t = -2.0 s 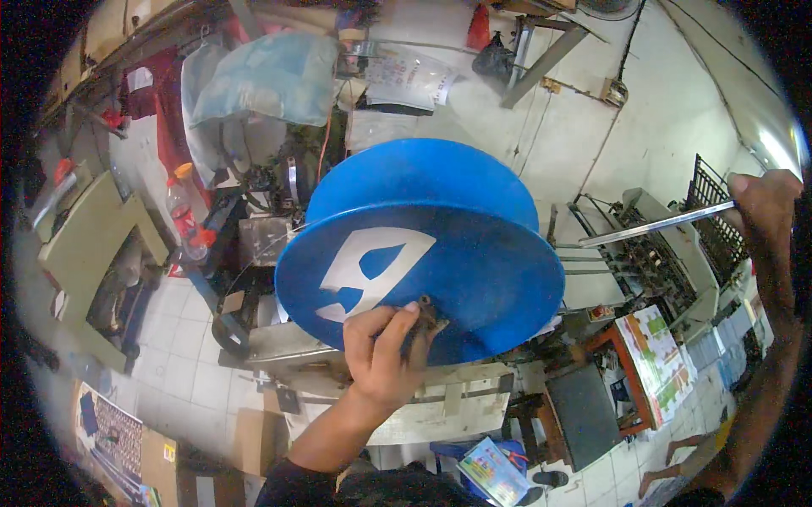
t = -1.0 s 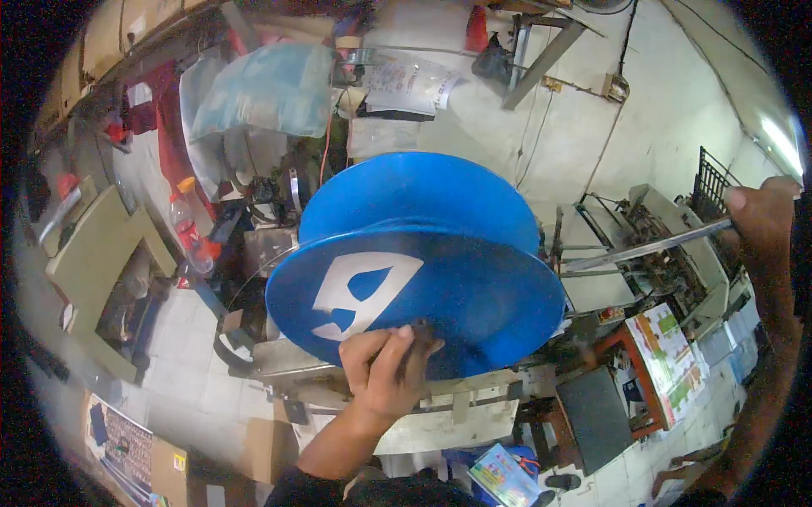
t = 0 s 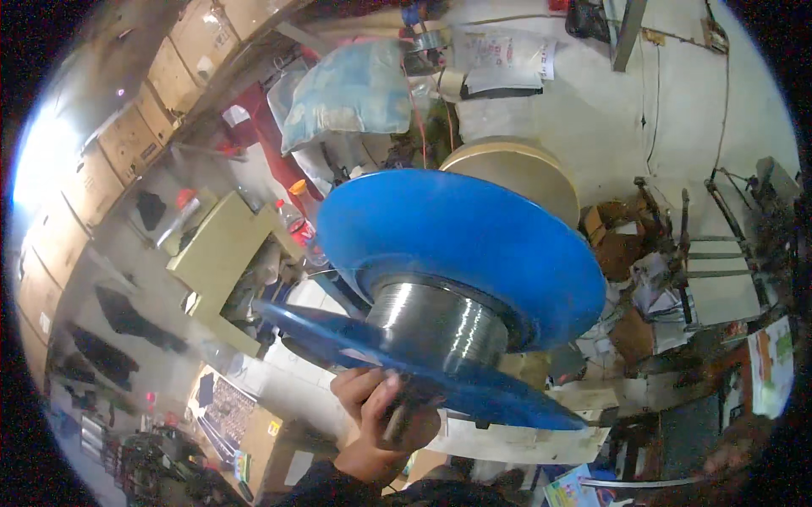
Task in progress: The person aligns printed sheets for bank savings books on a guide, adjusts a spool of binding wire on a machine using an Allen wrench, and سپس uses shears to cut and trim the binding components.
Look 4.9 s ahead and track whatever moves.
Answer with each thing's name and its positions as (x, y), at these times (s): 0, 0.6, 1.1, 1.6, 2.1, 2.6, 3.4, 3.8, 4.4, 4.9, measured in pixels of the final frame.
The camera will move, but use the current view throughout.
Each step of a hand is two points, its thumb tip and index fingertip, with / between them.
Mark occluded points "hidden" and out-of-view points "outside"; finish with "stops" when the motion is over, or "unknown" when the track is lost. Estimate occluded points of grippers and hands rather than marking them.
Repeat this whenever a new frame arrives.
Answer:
metal Allen wrench: (647, 483) (388, 390) (367, 387) (360, 392) (324, 385) outside (497, 504) hidden hidden hidden
blue wire spool: (441, 304) (419, 297) (414, 297) (412, 298) (418, 303) (410, 321) stops
left hand: (427, 382)/(402, 379) (446, 378)/(427, 369) (450, 379)/(435, 370) (459, 379)/(446, 375) (458, 374)/(445, 365) (464, 388)/(432, 378) (359, 416)/(334, 405) (378, 424)/(372, 419) (381, 425)/(375, 423) (382, 420)/(378, 415)

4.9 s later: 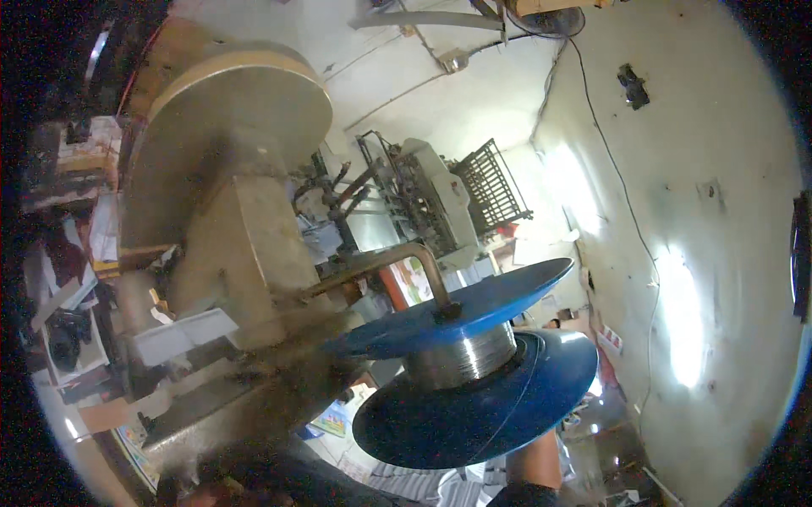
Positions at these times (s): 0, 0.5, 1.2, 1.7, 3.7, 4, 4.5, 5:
metal Allen wrench: hidden hidden (545, 421) (397, 373) hidden hidden (217, 501) outside
orange-handled needle-nose pliers: (332, 392) (332, 392) (332, 392) (332, 392) (305, 467) (299, 468) outside (296, 504)
left hand: (260, 476)/(267, 476) (260, 483)/(268, 481) (243, 488)/(261, 485) (249, 480)/(250, 473) (275, 465)/(279, 453) (276, 467)/(276, 457) (216, 500)/(225, 504) (238, 498)/(228, 494)
right hand: (507, 383)/(504, 370) (516, 397)/(510, 387) (529, 361)/(517, 373) (395, 364)/(392, 366) (303, 467)/(289, 463) (295, 476)/(285, 469) outside/(295, 506) (302, 505)/(283, 504)

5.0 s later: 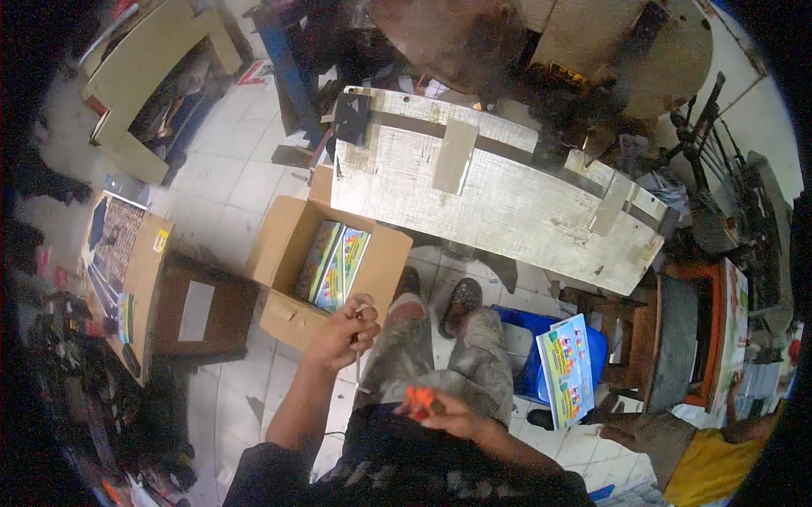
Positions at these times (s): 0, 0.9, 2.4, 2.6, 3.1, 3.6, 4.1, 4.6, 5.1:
metal Allen wrench: (359, 345) hidden hidden hidden (452, 178) (490, 167) (461, 156) hidden hidden
orange-handled needle-nose pliers: (421, 402) (514, 182) (508, 167) (514, 174) (538, 145) (529, 149) (520, 233) (502, 165) (494, 151)
left hand: (370, 317)/(368, 304) (430, 205)/(434, 186) (447, 173)/(447, 152) (452, 174)/(454, 153) (548, 184)/(551, 156) (555, 191)/(552, 174) (548, 166)/(560, 147) (506, 165)/(512, 148) (488, 159)/(496, 140)
right hand: (424, 421)/(407, 399) (492, 197)/(499, 193) (490, 187)/(497, 172) (494, 189)/(497, 182) (518, 203)/(526, 186) (506, 226)/(514, 204) (503, 231)/(505, 205) (498, 206)/(514, 173) (490, 179)/(507, 160)

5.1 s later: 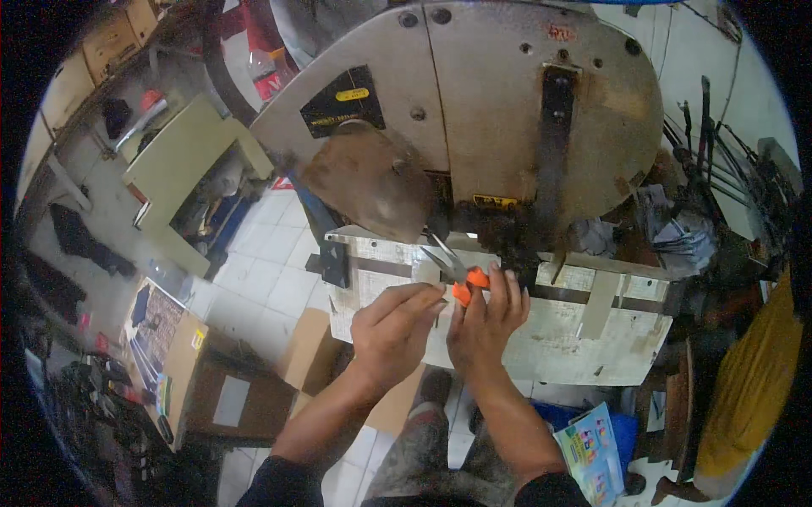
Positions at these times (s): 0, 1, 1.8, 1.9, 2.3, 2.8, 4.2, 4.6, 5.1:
orange-handled needle-nose pliers: (466, 280) (476, 269) (477, 267) (476, 262) (476, 261) (498, 318) (561, 364) (568, 368) (490, 345)
left hand: (437, 305)/(437, 289) (452, 310)/(456, 294) (448, 292)/(450, 278) (451, 296)/(449, 281) (453, 296)/(450, 281) (438, 390)/(435, 373) (480, 253)/(491, 240) (493, 250)/(496, 243) (417, 309)/(418, 298)
right hand: (465, 307)/(477, 288) (452, 273)/(480, 269) (459, 275)/(483, 278) (457, 273)/(482, 276) (453, 263)/(484, 272) (477, 323)/(501, 306) (533, 388)/(548, 357) (539, 392)/(554, 362) (477, 377)/(482, 339)

